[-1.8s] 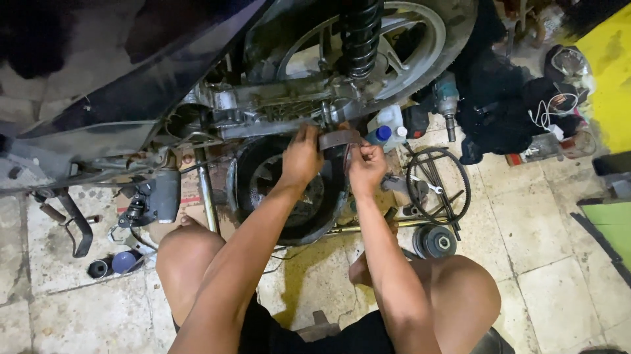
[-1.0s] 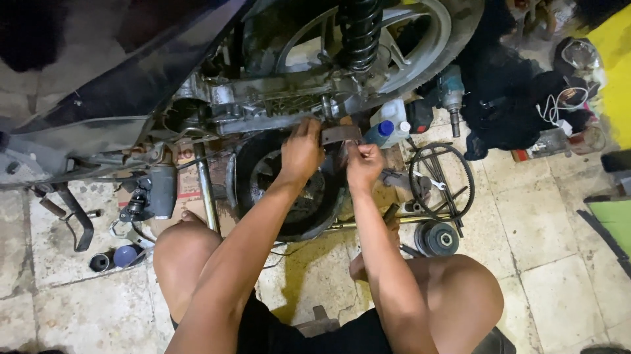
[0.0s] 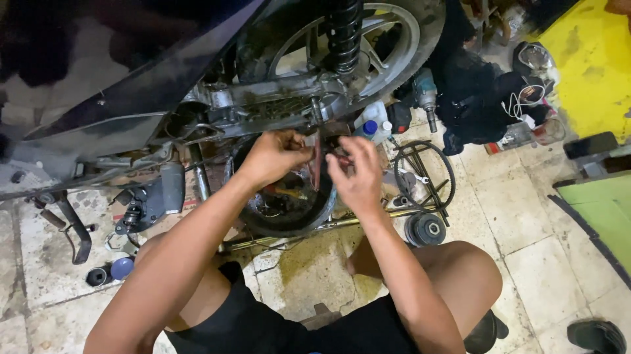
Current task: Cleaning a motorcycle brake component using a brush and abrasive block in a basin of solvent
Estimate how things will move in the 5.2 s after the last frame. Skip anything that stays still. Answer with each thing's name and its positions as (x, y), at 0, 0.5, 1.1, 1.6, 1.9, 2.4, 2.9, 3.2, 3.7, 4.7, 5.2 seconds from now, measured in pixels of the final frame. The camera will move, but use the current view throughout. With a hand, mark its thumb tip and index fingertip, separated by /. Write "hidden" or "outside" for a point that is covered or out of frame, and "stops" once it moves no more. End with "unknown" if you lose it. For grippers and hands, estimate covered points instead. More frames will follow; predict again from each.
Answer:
curved brown metal brake component: (331, 129) (331, 129) (346, 127) (331, 126) (330, 126) (329, 128) (332, 132) (331, 129) (337, 128) (337, 125) (331, 127)
reddish-brown abrasive sheet: (317, 161) (321, 172) (390, 137) (356, 133) (349, 130) (342, 120) (344, 145) (343, 144) (357, 140) (355, 128) hidden
left hand: (316, 151)/(308, 149) (325, 153)/(321, 155) (351, 147)/(341, 114) (319, 136)/(319, 121) (331, 131)/(327, 122) (323, 138)/(322, 124) stops
right hand: (331, 156)/(339, 140) (306, 186)/(318, 163) (379, 133)/(379, 130) (354, 128)/(353, 122) (353, 132)/(350, 124) (341, 139)/(342, 124) (341, 136)/(339, 129) (339, 135)/(338, 128) (354, 136)/(351, 128) (349, 133)/(349, 121) (342, 139)/(339, 125)

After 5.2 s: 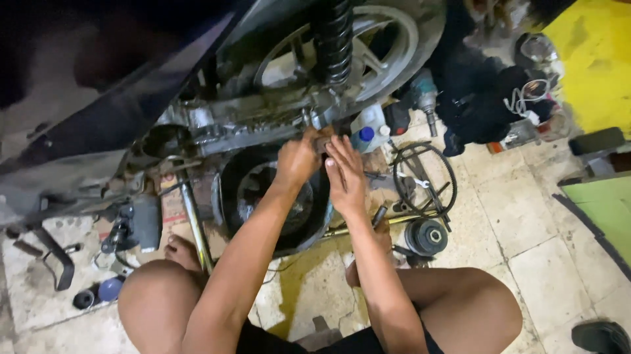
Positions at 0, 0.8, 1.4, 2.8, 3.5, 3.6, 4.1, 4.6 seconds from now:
reddish-brown abrasive sheet: hidden hidden (358, 155) (366, 157) (360, 160) (359, 155) (340, 150) (343, 147)
left hand: (316, 156)/(312, 137) (318, 156)/(310, 144) (317, 153)/(311, 143) (354, 163)/(352, 151) (344, 150)/(343, 134) (341, 147)/(337, 132) (329, 154)/(325, 136) (310, 150)/(309, 143)
right hand: (332, 160)/(329, 145) (335, 149)/(339, 139) (363, 155)/(362, 154) (369, 153)/(371, 151) (359, 160)/(365, 152) (362, 159)/(368, 150) (342, 166)/(342, 144) (353, 157)/(346, 149)

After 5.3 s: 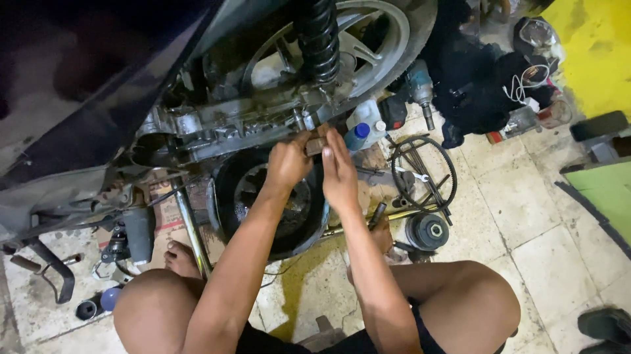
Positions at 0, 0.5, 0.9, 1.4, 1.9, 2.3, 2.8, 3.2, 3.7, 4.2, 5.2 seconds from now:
right hand: (328, 151)/(329, 132) (317, 160)/(317, 141) (320, 154)/(321, 135) (318, 162)/(318, 144) (324, 148)/(323, 135) (323, 155)/(321, 140) (321, 153)/(321, 141) (316, 153)/(316, 139) (315, 159)/(316, 143) (320, 151)/(319, 134) (319, 162)/(320, 144)

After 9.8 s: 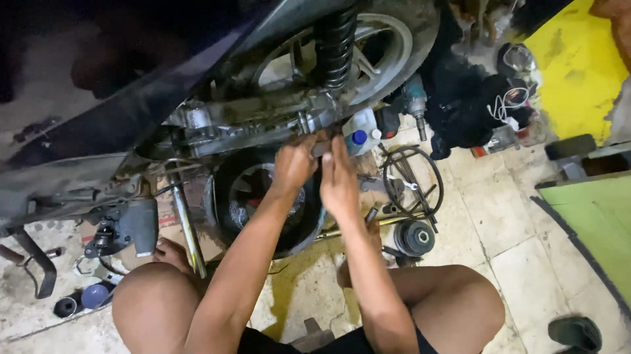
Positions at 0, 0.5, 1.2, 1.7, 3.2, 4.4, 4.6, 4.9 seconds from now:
left hand: (316, 153)/(316, 137) (319, 150)/(318, 138) (317, 148)/(319, 140) (317, 144)/(318, 142) (317, 145)/(313, 147) (319, 145)/(315, 151) (319, 147)/(311, 145) (317, 140)/(311, 148)
right hand: (324, 154)/(332, 136) (313, 150)/(326, 131) (301, 157)/(330, 130) (292, 172)/(321, 137) (304, 146)/(336, 130) (301, 163)/(331, 131) (305, 154)/(338, 131) (310, 148)/(336, 130)

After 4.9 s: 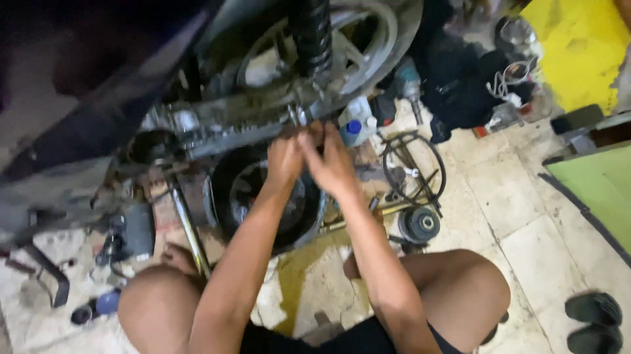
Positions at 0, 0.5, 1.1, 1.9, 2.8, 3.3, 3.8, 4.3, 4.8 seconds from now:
reddish-brown abrasive sheet: hidden hidden hidden hidden (327, 144) (316, 129) (314, 143) (328, 146) (327, 144)
left hand: (306, 134)/(301, 142) (308, 136)/(305, 143) (310, 140)/(306, 135) (309, 141)/(307, 134) (300, 136)/(298, 136) (305, 150)/(300, 137) (311, 149)/(306, 132) (301, 147)/(302, 126) (299, 149)/(301, 135)
right hand: (296, 142)/(323, 121) (283, 162)/(308, 128) (296, 150)/(315, 127) (309, 139)/(323, 122) (322, 146)/(326, 137) (312, 143)/(310, 137) (309, 142)/(310, 141) (325, 135)/(319, 126) (320, 135)/(320, 128)

